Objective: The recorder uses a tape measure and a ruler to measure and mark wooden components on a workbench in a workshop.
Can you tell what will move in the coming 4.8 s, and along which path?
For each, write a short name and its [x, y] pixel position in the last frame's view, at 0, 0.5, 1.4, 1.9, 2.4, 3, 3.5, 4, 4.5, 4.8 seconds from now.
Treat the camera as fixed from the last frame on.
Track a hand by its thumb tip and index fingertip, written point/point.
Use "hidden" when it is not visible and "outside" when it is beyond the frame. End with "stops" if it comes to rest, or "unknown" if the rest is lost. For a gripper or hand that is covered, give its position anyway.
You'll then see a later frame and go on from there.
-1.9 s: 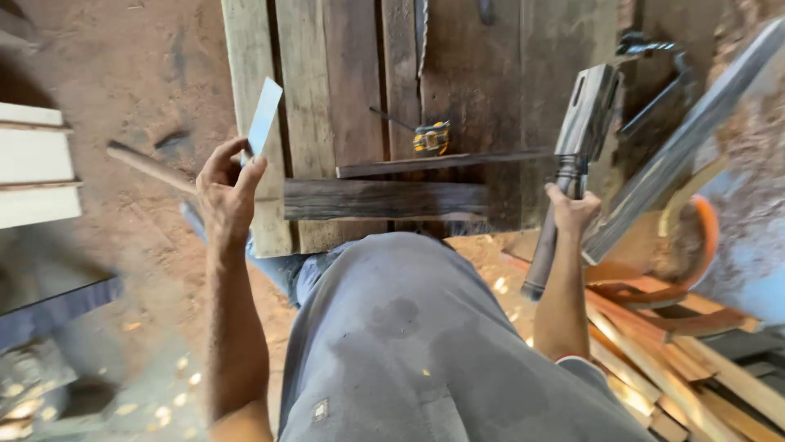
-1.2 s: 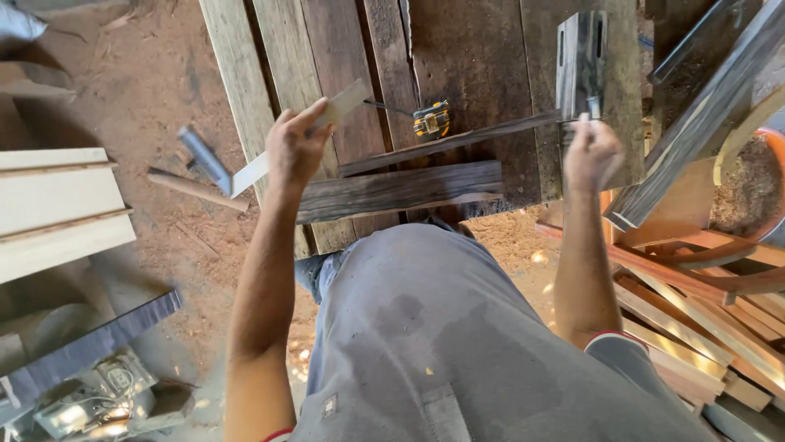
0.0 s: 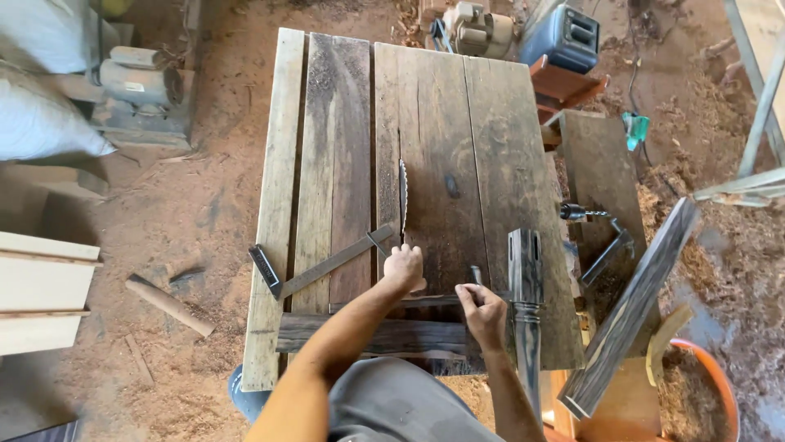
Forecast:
yellow and black tape measure: [422, 279] [415, 297] [306, 293] [295, 295] [295, 295] [357, 277] [368, 288] [366, 286] [382, 287] [377, 289]
silver and black pen: [477, 280] [453, 265] [568, 257] [593, 266] [593, 268] [487, 287] [426, 296] [437, 299] [419, 301] [422, 302]
left hand: [421, 281]/[413, 253] [432, 307]/[422, 276] [330, 308]/[310, 291] [315, 309]/[296, 293] [309, 299]/[296, 295] [363, 284]/[349, 283] [377, 293]/[364, 288] [377, 294]/[362, 289] [390, 296]/[376, 290] [386, 296]/[370, 292]
right hand: [461, 287]/[462, 286] [429, 279]/[422, 278] [546, 252]/[544, 259] [569, 256]/[569, 263] [571, 256]/[570, 265] [471, 267]/[474, 254] [397, 292]/[414, 276] [414, 289]/[424, 280] [395, 296]/[407, 286] [398, 299]/[406, 282]

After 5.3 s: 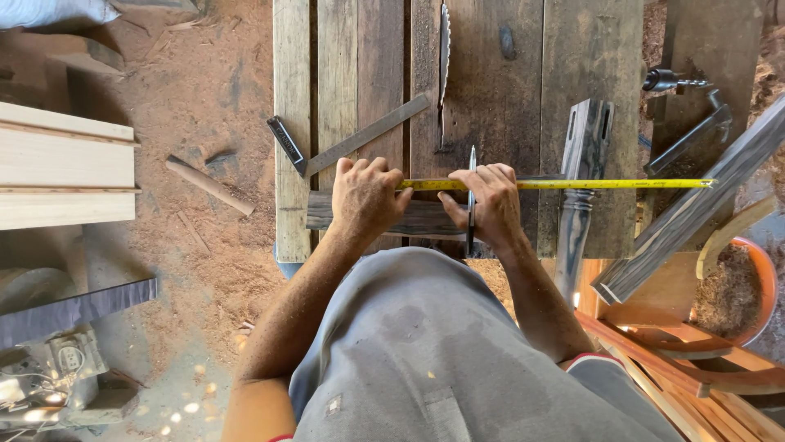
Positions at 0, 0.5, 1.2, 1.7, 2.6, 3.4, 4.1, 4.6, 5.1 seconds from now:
yellow and black tape measure: [400, 185] [394, 187] [388, 186] [379, 187] [378, 189] stops
silver and black pen: [471, 200] [468, 202] [481, 200] [489, 201] stops
left hand: [412, 190]/[394, 186] [406, 192]/[388, 189] [401, 193]/[381, 192] [392, 194]/[376, 193] [391, 195]/[374, 194] [392, 197]/[376, 193] [391, 198]/[376, 196] stops
right hand: [443, 194]/[454, 178] [440, 192]/[450, 182] [450, 193]/[464, 178] [461, 196]/[471, 179] [461, 193]/[470, 183] [461, 194]/[470, 185] [471, 195]/[470, 184] stops

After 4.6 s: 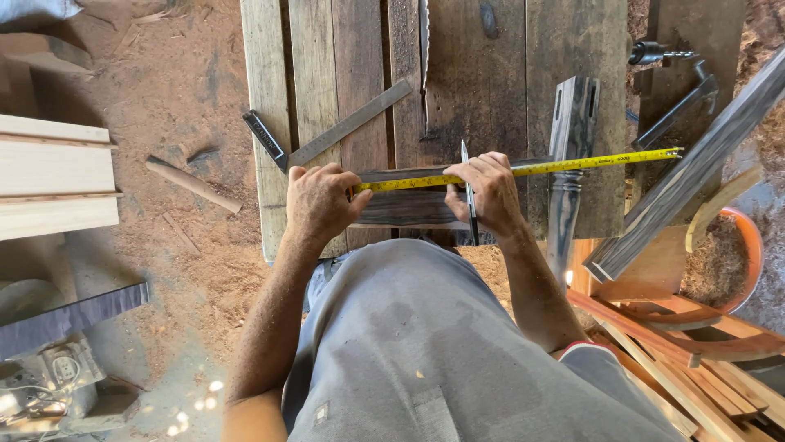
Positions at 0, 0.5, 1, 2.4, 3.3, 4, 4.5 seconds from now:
yellow and black tape measure: [356, 188] [359, 189] [371, 187] [364, 190] [360, 192] [359, 202] [363, 206]
silver and black pen: [470, 193] [471, 192] [442, 194] [461, 196] [467, 197] [457, 202] [459, 202]
left hand: [370, 195]/[356, 193] [371, 194]/[356, 196] [384, 193]/[365, 194] [378, 197]/[360, 196] [373, 199]/[358, 197] [370, 208]/[357, 205] [373, 213]/[358, 215]
right hand: [452, 184]/[450, 174] [449, 186]/[450, 174] [406, 197]/[427, 175] [428, 191]/[443, 178] [446, 189]/[449, 180] [440, 198]/[442, 188] [443, 204]/[445, 192]

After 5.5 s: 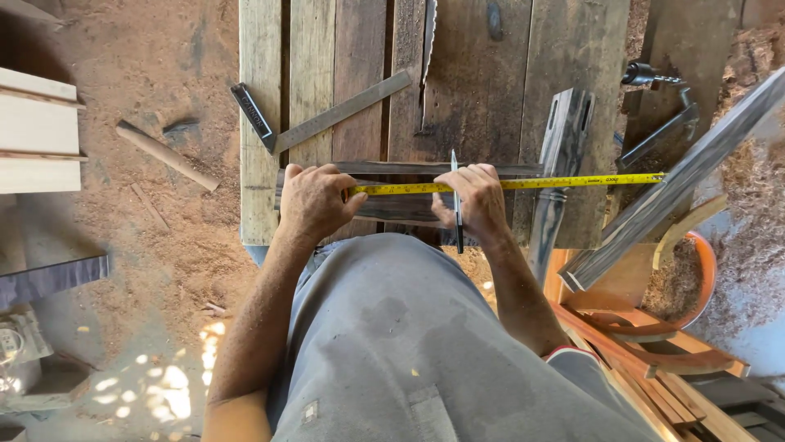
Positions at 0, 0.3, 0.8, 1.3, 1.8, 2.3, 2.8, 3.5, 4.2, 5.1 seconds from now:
yellow and black tape measure: [351, 192] [351, 190] [351, 190] [350, 191] [350, 192] [326, 151] [347, 157] [340, 159] [338, 158] [328, 158]
silver and black pen: [456, 201] [456, 200] [458, 201] [457, 202] [452, 201] [472, 162] [483, 189] [457, 171] stops
left hand: [365, 198]/[350, 194] [365, 197]/[350, 193] [365, 198]/[350, 194] [363, 199]/[350, 196] [367, 199]/[350, 198] [325, 150]/[319, 150] [349, 156]/[338, 156] [343, 162]/[331, 160] [341, 164]/[325, 164] [337, 163]/[324, 159]
right hand: [437, 193]/[440, 183] [437, 192]/[440, 182] [446, 194]/[440, 181] [446, 193]/[439, 182] [441, 194]/[435, 182] [444, 152]/[453, 133] [468, 165]/[472, 159] [443, 160]/[445, 152] stops

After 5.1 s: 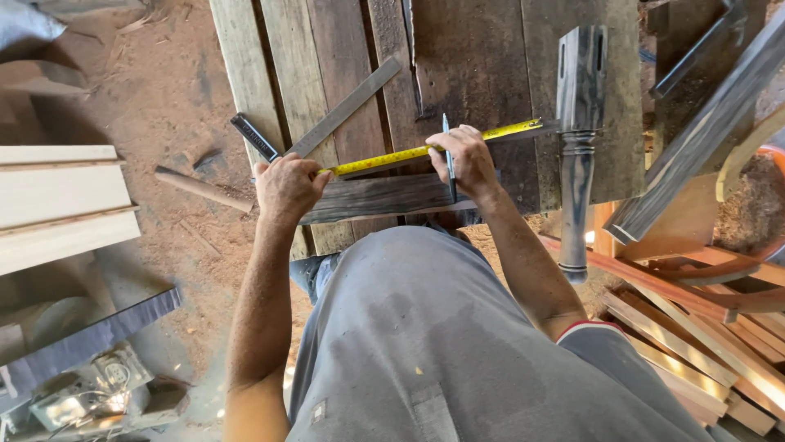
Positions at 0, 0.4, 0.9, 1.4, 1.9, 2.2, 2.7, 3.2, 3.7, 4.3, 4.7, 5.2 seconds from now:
metal try square with black handle: [332, 122] [332, 122] [332, 122] [332, 122] [332, 122] [332, 122] [332, 122] [332, 122] [332, 122] [332, 122] [332, 122] [352, 125]
yellow and black tape measure: [320, 173] [326, 171] [325, 171] [323, 174] [323, 172] [325, 171] [322, 175] [318, 174] [323, 178] [304, 162] [307, 180] [310, 199]
silver and black pen: [449, 157] [451, 157] [451, 158] [446, 160] [447, 158] [448, 159] [449, 163] [449, 164] [448, 165] [477, 172] [475, 185] [466, 173]
left hand: [330, 176]/[319, 175] [332, 174]/[321, 172] [332, 173]/[321, 173] [331, 177]/[317, 175] [330, 175]/[319, 173] [332, 175]/[320, 172] [332, 177]/[321, 175] [332, 175]/[321, 176] [335, 180]/[321, 180] [322, 156]/[297, 155] [327, 159]/[312, 160] [321, 162]/[298, 138]
right hand: [432, 151]/[432, 144] [430, 145]/[433, 141] [431, 146]/[432, 139] [427, 148]/[430, 143] [428, 146]/[430, 142] [428, 146]/[431, 141] [429, 151]/[432, 145] [430, 150]/[433, 146] [429, 152]/[431, 149] [449, 154]/[457, 145] [454, 169]/[459, 160] [438, 178]/[449, 149]

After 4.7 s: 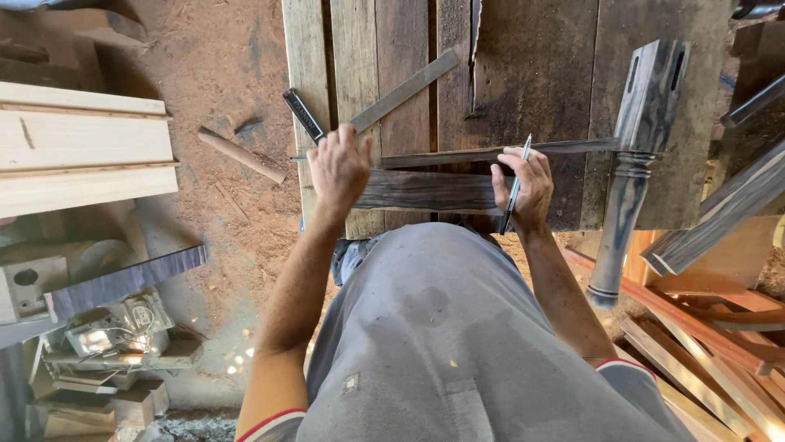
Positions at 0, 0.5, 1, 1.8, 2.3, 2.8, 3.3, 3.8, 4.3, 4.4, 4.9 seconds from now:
metal try square with black handle: [383, 107] [391, 109] [377, 99] [266, 52] [367, 87] [296, 91] [259, 70] [334, 79] [318, 118] [348, 133] [384, 156]
yellow and black tape measure: [349, 156] [350, 176] [350, 176] [350, 176] [350, 176] [350, 176] [350, 176] [357, 181] [363, 184] [388, 176] [525, 135]
silver and black pen: [516, 184] [507, 171] [514, 139] [504, 170] [474, 171] [493, 141] hidden hidden hidden hidden hidden
two-tone light and dark wooden board: [493, 155] [493, 155] [460, 148] [480, 161] [480, 158] [478, 162] [522, 46] [361, 117] [323, 176] [334, 200] [357, 188]
left hand: [368, 138]/[352, 137] [360, 141]/[341, 114] [355, 140]/[336, 124] [317, 136]/[322, 139] [356, 139]/[383, 136] [303, 157]/[325, 147] [338, 174]/[296, 158] [374, 198]/[319, 155] [337, 214]/[296, 183] [339, 215]/[309, 187] [355, 206]/[344, 181]
right hand: [497, 166]/[504, 157] [477, 172]/[494, 145] [482, 147]/[492, 131] [475, 191]/[491, 140] [464, 173]/[475, 157] [496, 190]/[504, 136] [469, 117]/[480, 82] [370, 205]/[352, 175] [369, 202]/[362, 165] [373, 194]/[368, 161] [506, 151]/[544, 114]

